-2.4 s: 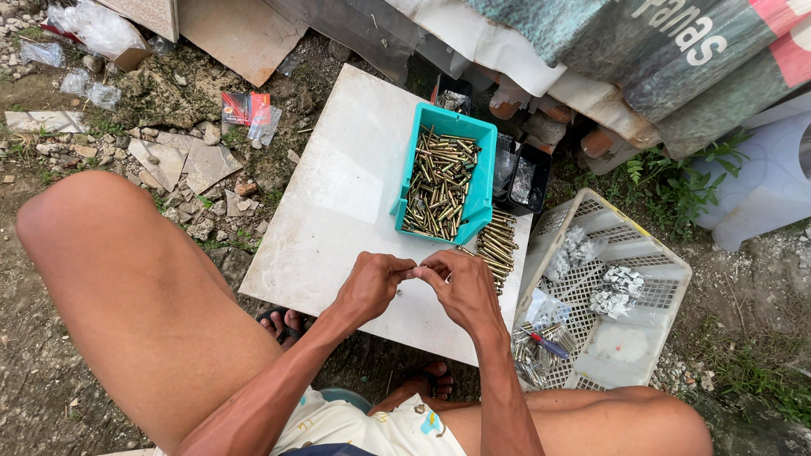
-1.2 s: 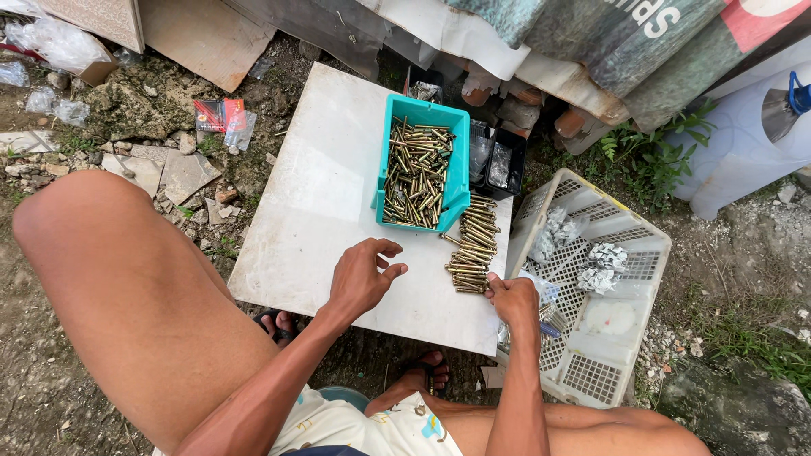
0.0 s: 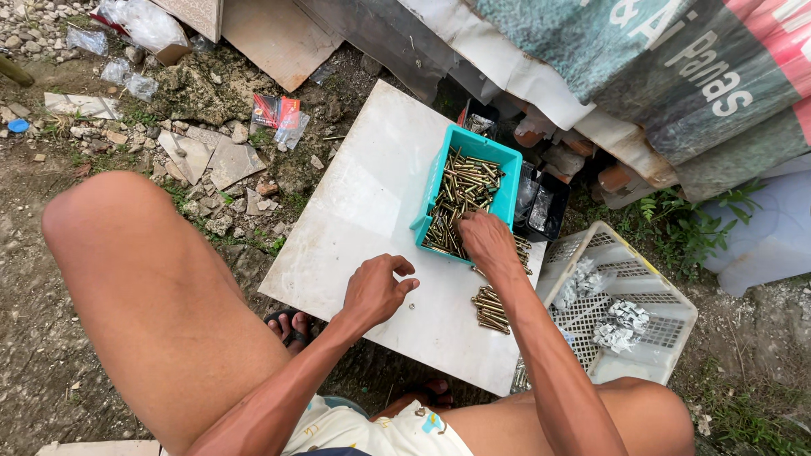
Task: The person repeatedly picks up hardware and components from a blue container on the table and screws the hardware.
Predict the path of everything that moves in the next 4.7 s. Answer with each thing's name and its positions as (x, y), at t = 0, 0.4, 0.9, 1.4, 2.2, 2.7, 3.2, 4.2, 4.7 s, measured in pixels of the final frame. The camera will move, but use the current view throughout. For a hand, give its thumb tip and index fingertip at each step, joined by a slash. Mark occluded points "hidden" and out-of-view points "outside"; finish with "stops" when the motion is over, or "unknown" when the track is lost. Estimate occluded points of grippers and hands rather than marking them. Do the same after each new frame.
brass anchor bolt: hidden hidden (451, 222) (433, 260) (425, 269) (414, 256) (415, 254) (421, 252) (418, 274)
left hand: (410, 283)/(410, 272) (408, 283)/(407, 271) (412, 261)/(415, 256) (423, 280)/(426, 280) (426, 276)/(431, 254) (416, 260)/(419, 255) (415, 259)/(418, 257) (418, 262)/(422, 255) (422, 280)/(423, 264)
right hand: (461, 236)/(463, 233) (450, 230)/(458, 234) (441, 226)/(446, 226) (453, 244)/(449, 239) (419, 275)/(424, 267) (439, 232)/(439, 228) (435, 245)/(447, 248) (432, 236)/(426, 234) (422, 266)/(423, 268)

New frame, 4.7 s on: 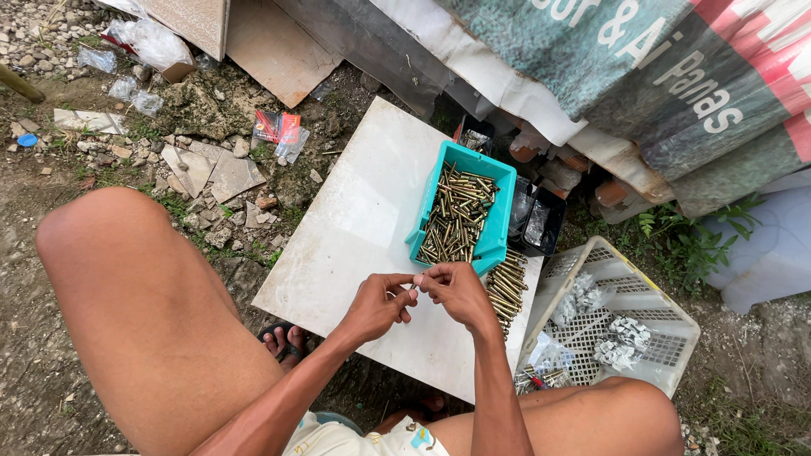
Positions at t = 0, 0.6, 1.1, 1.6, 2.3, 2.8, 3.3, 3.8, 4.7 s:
brass anchor bolt: (412, 288) (406, 279) (402, 277) (401, 277) (407, 270) (409, 284) (406, 284) (396, 286) (383, 285)
left hand: (416, 294)/(418, 278) (406, 284)/(411, 279) (403, 283)/(403, 277) (403, 282)/(403, 276) (410, 269)/(414, 273) (414, 273)/(422, 280) (413, 270)/(419, 269) (403, 279)/(417, 281) (399, 270)/(407, 271)
right hand: (416, 280)/(417, 282) (446, 245)/(435, 245) (439, 240)/(437, 241) (444, 242)/(443, 238) (477, 231)/(470, 225) (496, 237)/(489, 231) (487, 239)/(485, 229) (495, 225)/(483, 217) (460, 225)/(455, 228)

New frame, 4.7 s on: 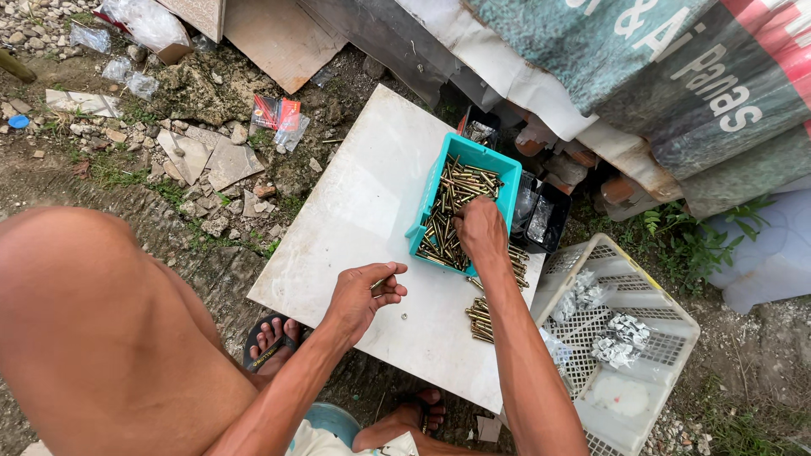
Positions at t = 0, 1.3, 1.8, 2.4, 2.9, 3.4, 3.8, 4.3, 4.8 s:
left hand: (396, 267)/(404, 268) (396, 280)/(401, 283) stops
right hand: (460, 221)/(455, 224) (470, 233)/(457, 234) (455, 238)/(451, 224) (462, 228)/(449, 225) (451, 232)/(457, 228) (448, 231)/(463, 222) (456, 226)/(452, 225) (453, 225)/(446, 227) (453, 233)/(448, 235)

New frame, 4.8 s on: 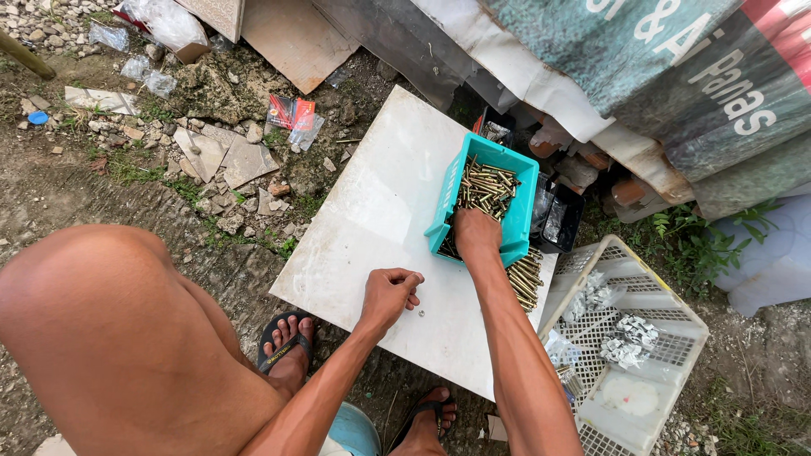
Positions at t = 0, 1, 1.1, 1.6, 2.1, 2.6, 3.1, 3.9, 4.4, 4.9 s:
small metal nut: hidden (425, 301) (424, 305) (421, 306) (428, 309) (431, 285) (429, 283) (445, 281) (431, 283) (433, 285)
right hand: (469, 231)/(464, 234) (432, 308)/(422, 301) (433, 311)/(423, 304) (425, 312)/(418, 303) (428, 308)/(424, 309) (436, 281)/(434, 280) (429, 282)/(429, 281) (449, 284)/(441, 271) (434, 287)/(433, 271) (431, 293)/(434, 277)

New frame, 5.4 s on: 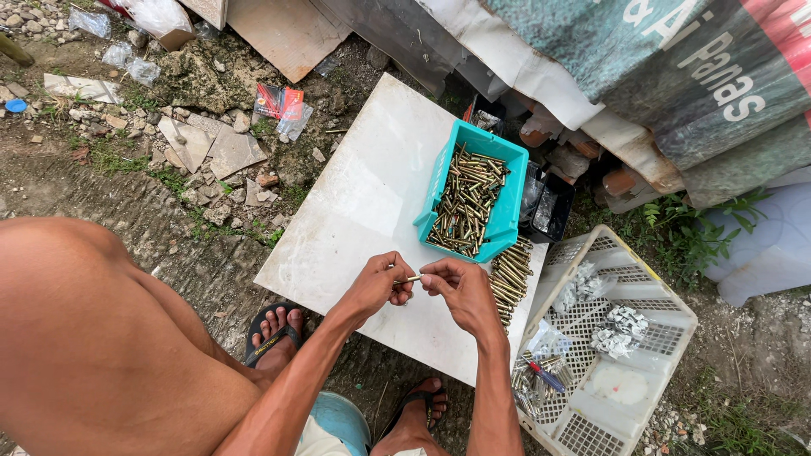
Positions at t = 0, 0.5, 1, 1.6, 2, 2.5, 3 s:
brass anchor bolt: (407, 280) (409, 281) (410, 282) (414, 282) (416, 285) (420, 285) (428, 291)
left hand: (406, 278)/(411, 277) (407, 279)/(412, 278) (408, 280)/(413, 279) (409, 282)/(415, 282) (413, 283)/(418, 283) (415, 284)/(421, 284) (422, 292)/(430, 293)
right hand: (421, 278)/(421, 272) (419, 285)/(421, 271) (422, 276)/(426, 277) (427, 268)/(427, 282) (418, 296)/(425, 275) (421, 295)/(426, 277) (433, 282)/(435, 294)

